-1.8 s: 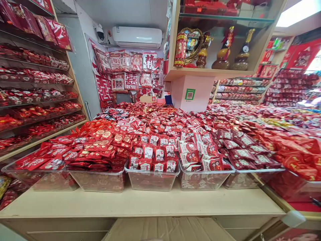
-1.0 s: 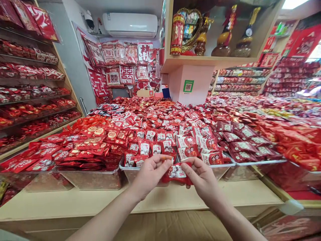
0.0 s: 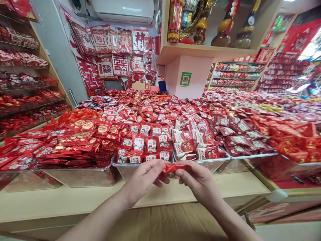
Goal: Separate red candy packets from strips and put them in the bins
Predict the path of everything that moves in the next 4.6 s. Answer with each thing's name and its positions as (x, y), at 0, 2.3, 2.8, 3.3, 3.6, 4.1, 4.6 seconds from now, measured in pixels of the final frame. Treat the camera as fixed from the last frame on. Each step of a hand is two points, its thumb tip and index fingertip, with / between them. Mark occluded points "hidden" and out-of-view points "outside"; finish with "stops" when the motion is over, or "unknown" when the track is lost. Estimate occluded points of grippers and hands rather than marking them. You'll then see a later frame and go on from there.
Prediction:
red candy packet with white cartoon label: (173, 168) (168, 180) (168, 181) (169, 188) (169, 199) (131, 120) (132, 128)
right hand: (176, 172)/(172, 169) (176, 169)/(174, 175) (176, 171)/(173, 178) (174, 177)/(174, 183) (170, 189)/(173, 197) (176, 178)/(175, 185) (175, 178)/(176, 187)

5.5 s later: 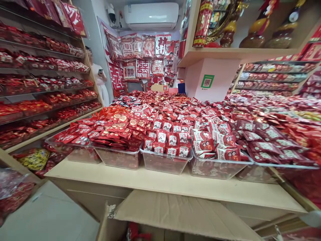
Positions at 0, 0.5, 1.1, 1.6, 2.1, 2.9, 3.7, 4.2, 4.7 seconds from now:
red candy packet with cartoon couple: hidden hidden (189, 173) (182, 156) (183, 157) (186, 160) (184, 163) (189, 167) (189, 170)

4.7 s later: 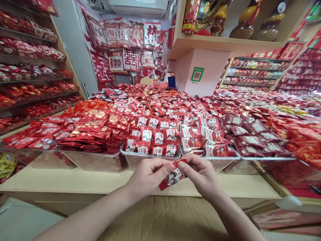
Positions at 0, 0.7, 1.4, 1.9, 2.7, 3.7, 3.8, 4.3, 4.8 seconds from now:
red candy packet with cartoon couple: (173, 175) (181, 189) hidden hidden (185, 200) (184, 206) (183, 205) (182, 210) (183, 211)
red candy packet with white lettering label: (171, 135) (171, 135) (171, 135) (168, 130) (169, 168) (166, 171) (166, 170) (165, 174) (166, 173)
left hand: (174, 166)/(180, 167) (161, 140)/(163, 129) (155, 140)/(160, 134) (159, 136)/(163, 127) (173, 166)/(176, 165) (173, 170)/(172, 167) (172, 170)/(172, 168) (172, 170)/(168, 173) (174, 174)/(170, 173)
right hand: (179, 164)/(179, 168) (173, 167)/(176, 168) (172, 135)/(171, 135) (173, 132)/(175, 131) (171, 174)/(174, 166) (169, 179)/(174, 175) (169, 179)/(174, 176) (166, 182)/(174, 183) (169, 180)/(173, 182)

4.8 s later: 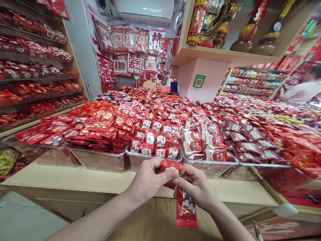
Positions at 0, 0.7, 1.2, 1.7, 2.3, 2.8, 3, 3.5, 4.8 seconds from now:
red candy packet with cartoon couple: (187, 208) (191, 205) (191, 205) (195, 206) (192, 142) (188, 142) (188, 146) (181, 142) hidden
red candy packet with white lettering label: (171, 172) (174, 173) (174, 172) (175, 172) (175, 125) (174, 132) (173, 137) (170, 137) (157, 142)
left hand: (179, 173)/(175, 172) (180, 177)/(179, 169) (180, 176)/(179, 166) (180, 178)/(178, 168) (158, 132)/(158, 131) (160, 137)/(158, 135) (160, 136)/(159, 135) (158, 132)/(157, 132) (143, 141)/(147, 133)
right hand: (174, 178)/(177, 181) (178, 173)/(182, 181) (176, 178)/(176, 175) (179, 175)/(176, 168) (180, 121)/(186, 126) (177, 130)/(182, 131) (176, 135)/(181, 134) (175, 134)/(179, 135) (150, 138)/(149, 133)

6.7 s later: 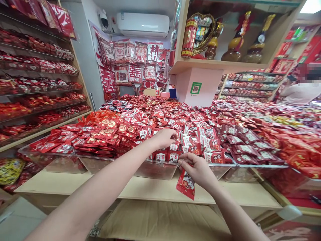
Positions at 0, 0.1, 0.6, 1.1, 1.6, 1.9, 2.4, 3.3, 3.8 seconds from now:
red candy packet with cartoon couple: (187, 183) (189, 182) (171, 168) (183, 165) (193, 142) (190, 140) (186, 136) (175, 140) (174, 150)
left hand: (174, 140)/(177, 139) (174, 139)/(178, 137) (176, 166)/(173, 151) (169, 162)/(171, 152) (173, 148)/(173, 146) (173, 150)/(170, 147) (170, 148)/(167, 147) (171, 148)/(169, 146) (168, 145)/(169, 143)
right hand: (180, 161)/(179, 161) (182, 159)/(181, 159) (176, 153)/(175, 157) (188, 152)/(188, 158) (199, 133)/(198, 135) (194, 132)/(193, 135) (191, 129)/(189, 131) (174, 137)/(174, 139) (180, 138)/(179, 135)

